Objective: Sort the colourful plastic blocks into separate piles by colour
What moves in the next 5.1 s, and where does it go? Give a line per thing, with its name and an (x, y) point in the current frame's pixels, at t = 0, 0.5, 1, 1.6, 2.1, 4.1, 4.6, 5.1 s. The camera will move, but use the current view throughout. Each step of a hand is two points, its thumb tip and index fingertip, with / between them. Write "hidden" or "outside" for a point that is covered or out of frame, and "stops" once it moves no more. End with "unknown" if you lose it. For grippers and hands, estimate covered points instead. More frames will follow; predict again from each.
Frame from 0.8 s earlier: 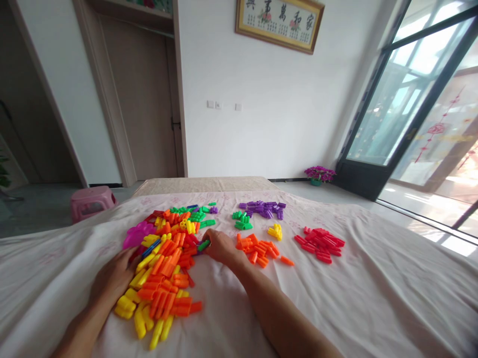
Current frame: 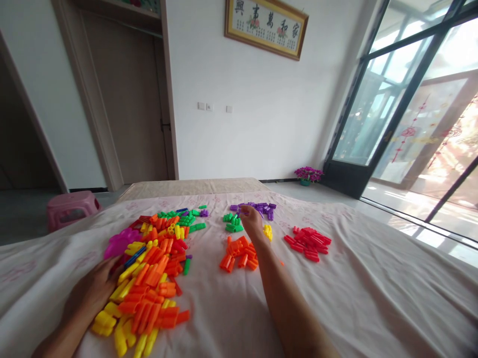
green block: (187, 266) (187, 266) (187, 266) (186, 264) (215, 230) hidden hidden hidden
red block: (183, 245) (183, 245) (183, 245) (183, 245) (183, 245) (207, 241) (289, 231) hidden
right hand: (243, 216)/(240, 208) (192, 260)/(189, 257) (237, 220)/(235, 217) (185, 269)/(189, 260) (217, 237)/(211, 229) (212, 248)/(205, 237) (289, 234)/(283, 227) (204, 246)/(195, 230)

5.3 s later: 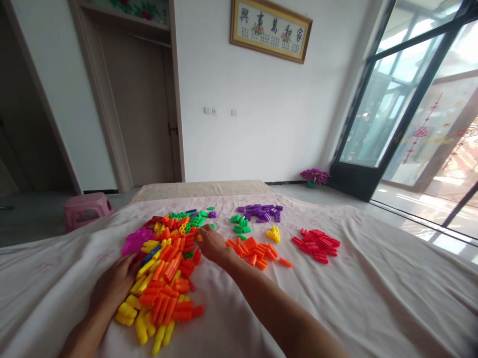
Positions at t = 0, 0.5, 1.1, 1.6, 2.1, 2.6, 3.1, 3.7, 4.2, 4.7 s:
yellow block: (199, 238) (252, 222) (272, 229) hidden hidden hidden hidden hidden hidden hidden
orange block: hidden hidden hidden hidden (202, 255) (202, 256) (239, 235) hidden hidden hidden
orange block: hidden hidden hidden hidden hidden hidden (202, 253) (202, 253) (212, 249) hidden
left hand: (138, 259)/(138, 254) (154, 295)/(153, 258) (195, 280)/(192, 260) (198, 253)/(193, 242) (109, 260)/(104, 255) (136, 254)/(131, 254) stops
right hand: (202, 242)/(197, 235) (253, 225)/(250, 222) (270, 231)/(270, 223) (281, 228)/(278, 227) (286, 227)/(282, 223) (211, 264)/(203, 252) (238, 242)/(231, 236) (209, 267)/(201, 254) (212, 255)/(211, 256) (245, 238)/(242, 234)

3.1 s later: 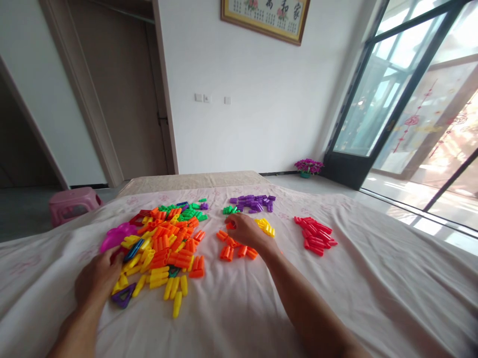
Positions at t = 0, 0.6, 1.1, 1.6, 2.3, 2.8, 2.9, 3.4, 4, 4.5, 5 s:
orange block: (191, 246) (191, 246) (200, 241) hidden hidden hidden hidden hidden hidden hidden hidden
orange ridged block: (198, 264) (198, 264) (198, 264) (198, 264) (198, 264) (198, 264) (198, 264) (204, 267) (233, 227) hidden hidden
yellow double block: hidden hidden (187, 263) (187, 263) (187, 263) (187, 263) (187, 263) (187, 263) (187, 263) (185, 261) (213, 237)
right hand: (228, 233)/(221, 227) (198, 259)/(190, 247) (201, 247)/(200, 248) (236, 228)/(233, 225) (238, 232)/(235, 231) (242, 234)/(237, 231) (231, 238)/(225, 234) (197, 283)/(195, 264) (235, 234)/(234, 237) (200, 270)/(179, 273) (199, 266)/(197, 266)

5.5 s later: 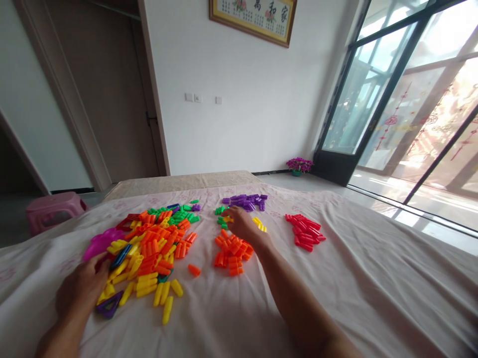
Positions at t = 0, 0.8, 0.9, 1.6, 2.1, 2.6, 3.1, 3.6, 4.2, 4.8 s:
yellow single block: (177, 287) (177, 287) (175, 285) (243, 213) hidden hidden hidden hidden hidden hidden
yellow double block: (161, 293) (161, 293) (161, 293) (161, 293) (161, 293) (159, 300) (192, 254) (261, 215) hidden hidden
right hand: (232, 224)/(221, 218) (190, 270)/(183, 263) (176, 293)/(173, 277) (248, 217)/(242, 210) (229, 228)/(221, 226) (175, 300)/(154, 302) (198, 259)/(191, 251) (265, 218)/(263, 211) (177, 298)/(176, 283) (221, 226)/(217, 223)

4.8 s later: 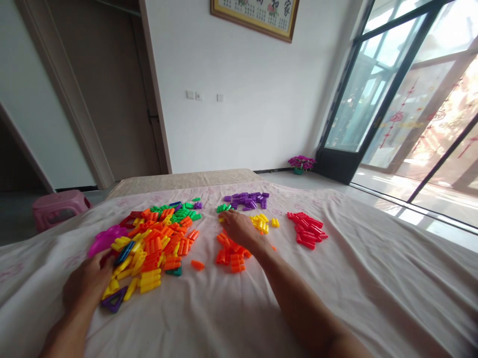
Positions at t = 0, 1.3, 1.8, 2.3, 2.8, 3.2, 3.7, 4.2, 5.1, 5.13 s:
green block: (196, 217) (196, 217) (196, 217) (192, 217) (207, 220) (212, 224) (221, 229) stops
orange double block: hidden hidden (186, 223) (186, 223) (186, 223) (186, 223) (187, 224) (214, 248) stops
right hand: (223, 223)/(219, 221) (199, 243)/(191, 238) (209, 240)/(210, 234) (198, 222)/(192, 212) (210, 224)/(208, 212) (217, 215)/(211, 209) (193, 226)/(189, 222) (225, 229)/(224, 224) unknown

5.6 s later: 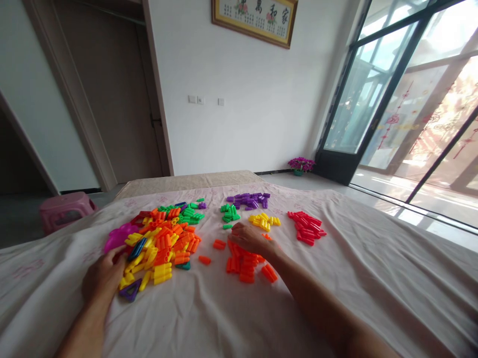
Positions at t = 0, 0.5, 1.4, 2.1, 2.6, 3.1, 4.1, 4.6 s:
orange block: hidden (194, 244) (194, 244) (232, 222) hidden hidden hidden hidden
left hand: (125, 250)/(124, 248) (127, 249)/(124, 249) (126, 249)/(124, 248) (126, 251)/(123, 247) (126, 249)/(124, 247) (126, 249)/(125, 247) (126, 245)/(125, 242) (177, 238)/(178, 237)
right hand: (231, 237)/(230, 242) (222, 270)/(217, 248) (203, 245)/(201, 239) (233, 229)/(231, 227) (206, 239)/(200, 236) (203, 240)/(197, 232) (193, 247)/(185, 242) (193, 243)/(191, 244)

